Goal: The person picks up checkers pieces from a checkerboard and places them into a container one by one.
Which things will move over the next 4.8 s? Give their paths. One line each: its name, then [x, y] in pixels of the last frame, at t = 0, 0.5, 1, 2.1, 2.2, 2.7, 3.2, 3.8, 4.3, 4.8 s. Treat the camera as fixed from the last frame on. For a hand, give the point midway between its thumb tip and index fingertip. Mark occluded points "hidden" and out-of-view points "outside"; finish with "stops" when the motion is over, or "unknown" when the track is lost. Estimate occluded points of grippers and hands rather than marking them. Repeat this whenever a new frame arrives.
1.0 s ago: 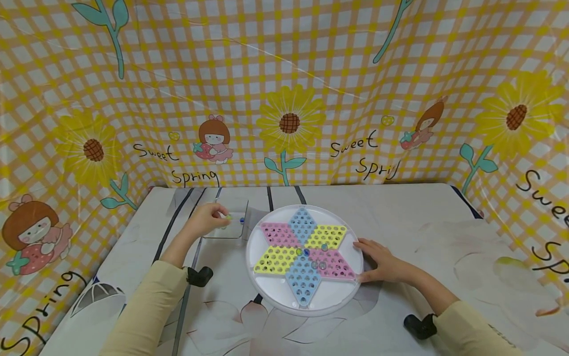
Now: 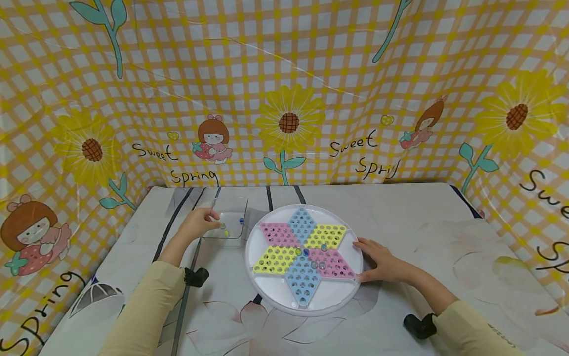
yellow glass marble: [299, 251] [299, 251] [299, 251] [299, 251] [299, 251] [299, 251] [299, 251] [298, 251] [296, 248] [284, 236]
left hand: [236, 220] [241, 220] [264, 222] [307, 241] [309, 243] [315, 248] [314, 251] [314, 251] [313, 249] [300, 236]

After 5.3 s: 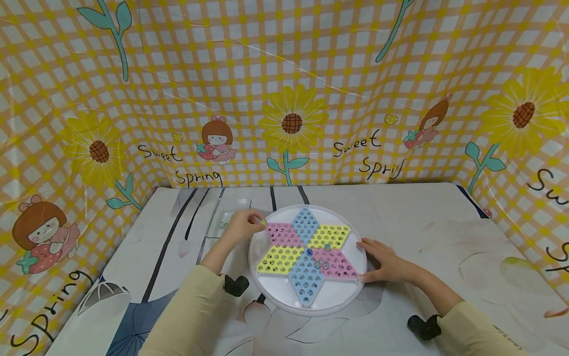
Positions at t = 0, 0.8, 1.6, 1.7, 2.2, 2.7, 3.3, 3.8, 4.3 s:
yellow glass marble: [264, 223] [238, 214] [227, 215] [226, 216] [236, 213] stops
left hand: [280, 222] [257, 215] [245, 216] [244, 216] [240, 217] [245, 214] [276, 220] [299, 229] [316, 240]

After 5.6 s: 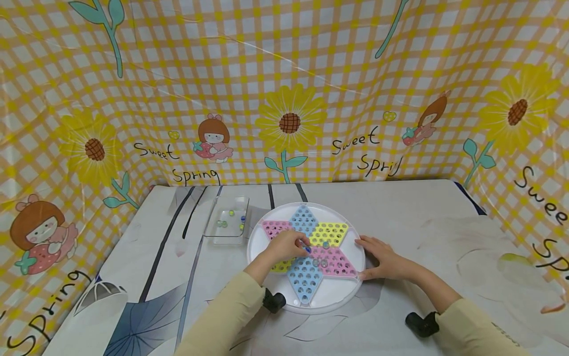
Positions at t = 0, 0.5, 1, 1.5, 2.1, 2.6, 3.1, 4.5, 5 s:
blue glass marble: [308, 249] [308, 249] [307, 248] [302, 243] [294, 235] [284, 228] [271, 223] [231, 219] [223, 220]
left hand: [324, 249] [324, 250] [323, 249] [319, 244] [311, 236] [301, 228] [287, 222] [250, 218] [241, 220]

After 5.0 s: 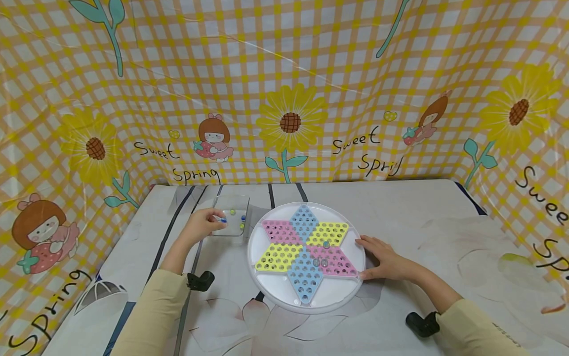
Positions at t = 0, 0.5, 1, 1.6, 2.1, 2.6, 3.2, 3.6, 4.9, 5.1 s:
blue glass marble: [223, 220] [229, 230] stops
left hand: [242, 220] [236, 221] [241, 216] [264, 216] [289, 224] [316, 244] [330, 258] [332, 262] [332, 257] [331, 255]

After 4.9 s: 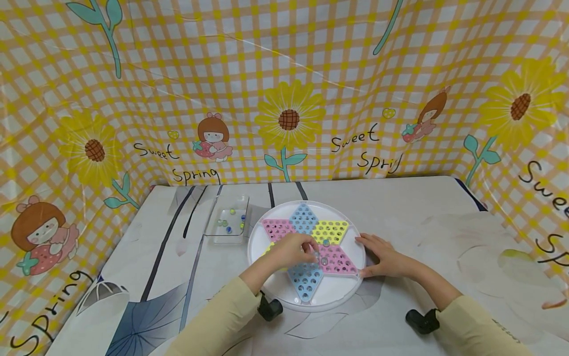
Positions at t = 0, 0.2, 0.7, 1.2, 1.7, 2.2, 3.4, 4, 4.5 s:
clear glass marble: [317, 255] [317, 252] [313, 245] [303, 238] [291, 231] [276, 224] [243, 214] [234, 215] [230, 216]
left hand: [332, 255] [331, 253] [328, 246] [319, 240] [307, 232] [293, 225] [261, 215] [253, 216] [248, 216]

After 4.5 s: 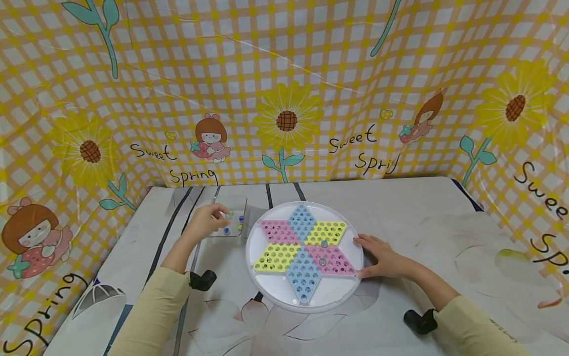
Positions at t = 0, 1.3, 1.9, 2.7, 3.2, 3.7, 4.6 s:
left hand: [246, 217] [239, 219] [253, 215] [297, 226] [323, 242] [336, 258] [338, 262]

